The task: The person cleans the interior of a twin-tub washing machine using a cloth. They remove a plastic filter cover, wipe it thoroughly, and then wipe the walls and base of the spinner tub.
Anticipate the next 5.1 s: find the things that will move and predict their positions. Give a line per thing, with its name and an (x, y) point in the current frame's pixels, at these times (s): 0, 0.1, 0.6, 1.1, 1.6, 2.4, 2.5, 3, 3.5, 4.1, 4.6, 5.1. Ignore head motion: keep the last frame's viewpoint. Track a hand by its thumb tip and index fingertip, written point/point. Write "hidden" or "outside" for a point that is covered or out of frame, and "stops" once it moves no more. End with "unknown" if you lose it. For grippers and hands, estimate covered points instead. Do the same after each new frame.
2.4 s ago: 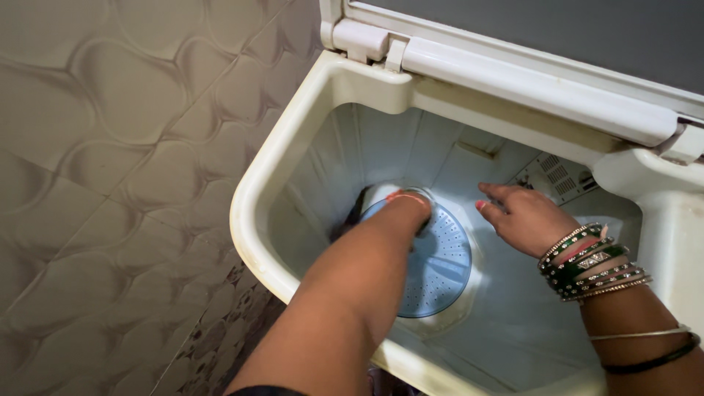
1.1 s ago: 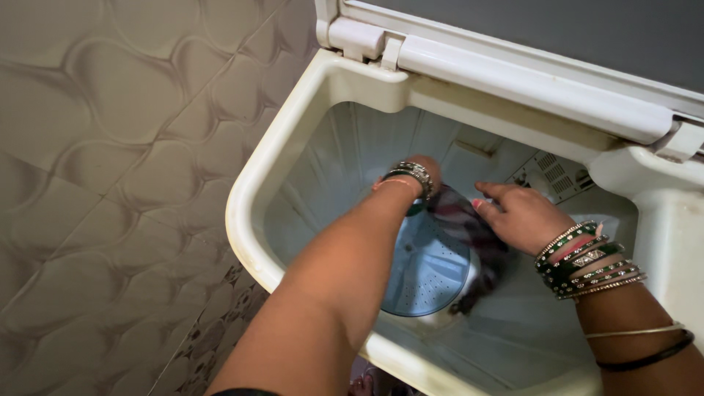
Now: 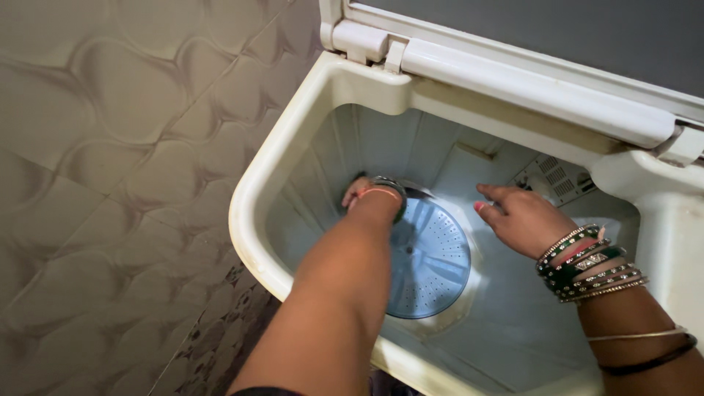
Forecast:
dark grey and maroon striped cloth: (359, 178) (356, 202) (469, 236) (429, 276) (433, 196) (440, 206) (419, 190) (490, 251) (428, 271) (416, 195) (494, 245) (442, 277)
left hand: (386, 215)/(382, 209) (402, 231)/(398, 227) (426, 183)/(418, 181) (446, 245)/(437, 244) (401, 184)/(393, 180) (405, 184)/(401, 180) (402, 206)/(397, 203) (450, 181)/(448, 180) (447, 239)/(440, 244) (396, 210)/(391, 210) (453, 172)/(449, 175) (462, 238)/(460, 240)

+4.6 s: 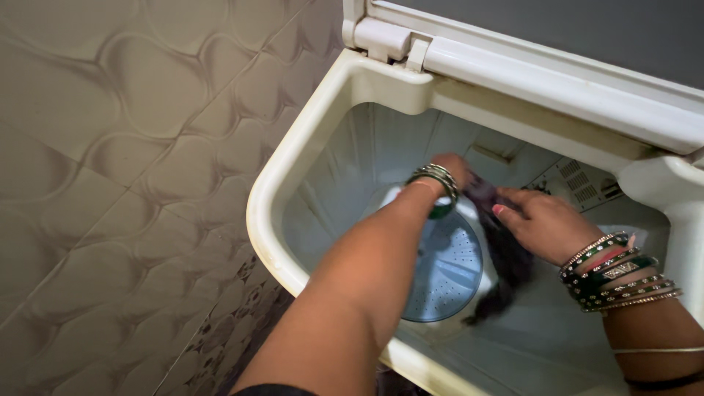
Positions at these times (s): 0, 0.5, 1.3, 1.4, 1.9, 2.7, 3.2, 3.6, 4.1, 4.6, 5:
dark grey and maroon striped cloth: (505, 251) (451, 281) (453, 284) (486, 293) (363, 206) (363, 207) (475, 221) (439, 279) (432, 194) (493, 276) (381, 207)
left hand: (465, 176)/(461, 178) (473, 243)/(470, 244) (480, 251)/(475, 253) (499, 235)/(496, 234) (410, 230)/(400, 226) (415, 233)/(406, 229) (430, 175)/(425, 175) (456, 254)/(449, 255) (406, 210)/(398, 211) (458, 198)/(454, 198) (427, 247)/(421, 244)

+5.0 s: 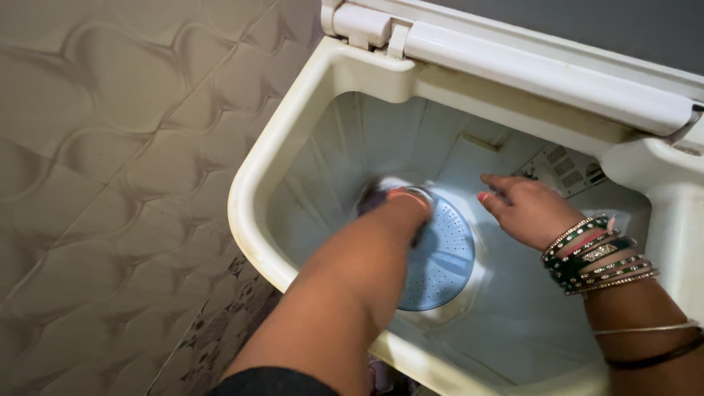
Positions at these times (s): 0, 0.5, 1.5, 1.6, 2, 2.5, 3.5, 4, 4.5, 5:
dark grey and maroon striped cloth: (371, 197) (463, 212) (364, 193) (354, 211) (473, 180) (452, 286) (488, 203) (438, 284) (419, 149) (539, 171)
left hand: (418, 235)/(412, 232) (418, 168)/(413, 166) (412, 218)/(403, 219) (435, 242)/(428, 242) (433, 156)/(431, 158) (483, 244)/(479, 246) (448, 158)/(445, 159) (460, 249)/(458, 258) (389, 128)/(390, 129) (520, 151)/(527, 146)
right hand: (483, 195)/(486, 176) (485, 198)/(491, 178) (485, 196)/(486, 177) (485, 196)/(487, 177) (481, 196)/(485, 177) (484, 196)/(488, 177) (483, 197)/(487, 179) (486, 199)/(489, 180) (486, 200)/(489, 182) (508, 203)/(499, 207)

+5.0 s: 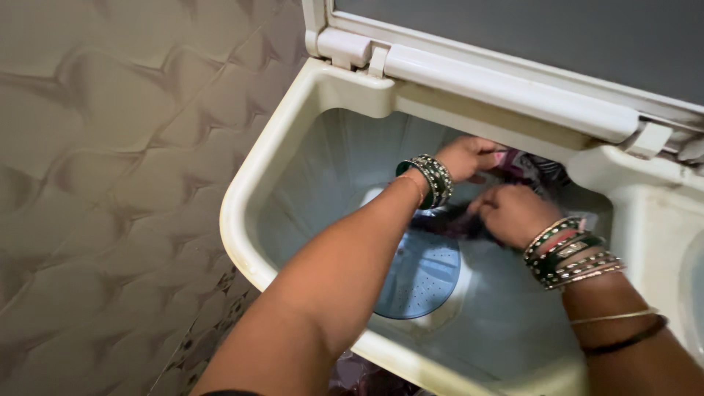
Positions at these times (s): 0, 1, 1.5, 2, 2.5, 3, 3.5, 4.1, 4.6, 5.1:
dark grey and maroon striped cloth: (512, 176) outside outside outside (674, 290) outside outside outside outside outside
left hand: (493, 158)/(501, 153) outside outside outside (657, 341)/(657, 286) outside outside outside outside unknown
right hand: (483, 207)/(476, 210) (694, 305)/(675, 270) outside outside outside outside outside outside outside outside

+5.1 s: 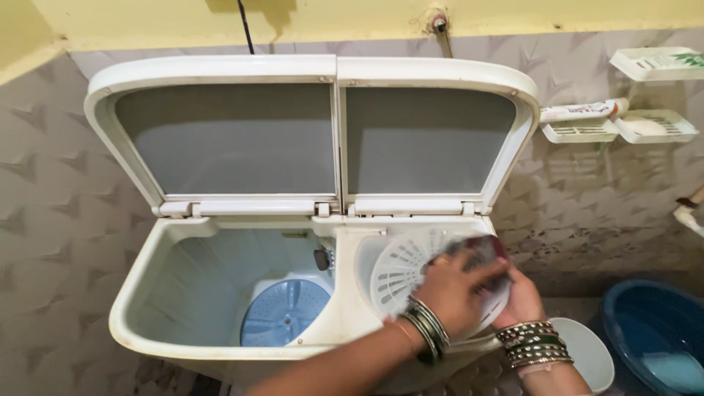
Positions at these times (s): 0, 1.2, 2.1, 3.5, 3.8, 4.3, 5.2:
dark grey and maroon striped cloth: (475, 260) (517, 199) (491, 201) (440, 163) (383, 155) (391, 156) (533, 222)
round white slotted plastic cover: (439, 284) (442, 270) (504, 221) (515, 253) (516, 247) (506, 229) (449, 253)
left hand: (478, 295)/(495, 263) (513, 255)/(554, 204) (497, 263)/(537, 224) (434, 198)/(432, 141) (374, 137)/(358, 133) (378, 130)/(380, 114) (531, 279)/(570, 225)
right hand: (506, 261)/(484, 256) (542, 229)/(505, 207) (595, 225)/(578, 192) (612, 225)/(579, 189) (650, 223)/(594, 179) (585, 216)/(533, 210) (563, 219)/(525, 199)

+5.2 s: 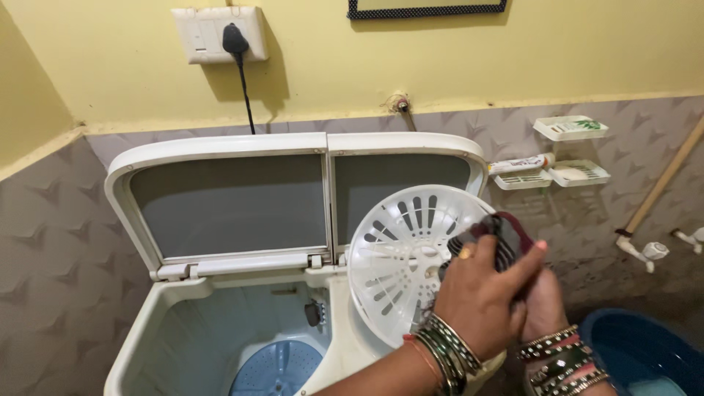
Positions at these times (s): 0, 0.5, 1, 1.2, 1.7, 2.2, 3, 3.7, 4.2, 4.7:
dark grey and maroon striped cloth: (492, 242) (459, 223) (426, 217) (494, 249) (498, 263) (478, 231) (460, 234) (401, 228) (429, 217) (476, 227)
round white slotted plastic cover: (431, 270) (428, 278) (442, 274) (440, 267) (445, 268) (447, 257) (456, 267) (471, 272) (459, 266) (440, 271)
left hand: (500, 289)/(517, 241) (468, 266)/(480, 224) (440, 258)/(447, 212) (490, 284)/(509, 253) (492, 308)/(516, 269) (477, 278)/(495, 243) (450, 268)/(469, 237) (405, 252)/(416, 217) (423, 255)/(434, 217) (463, 267)/(483, 234)
right hand: (519, 243)/(489, 232) (512, 244)/(475, 238) (524, 244)/(487, 233) (527, 250)/(491, 240) (532, 241)/(494, 236) (542, 244)/(499, 230) (536, 242)/(492, 229) (554, 252)/(516, 241) (547, 247)/(508, 236) (527, 249)/(494, 241)

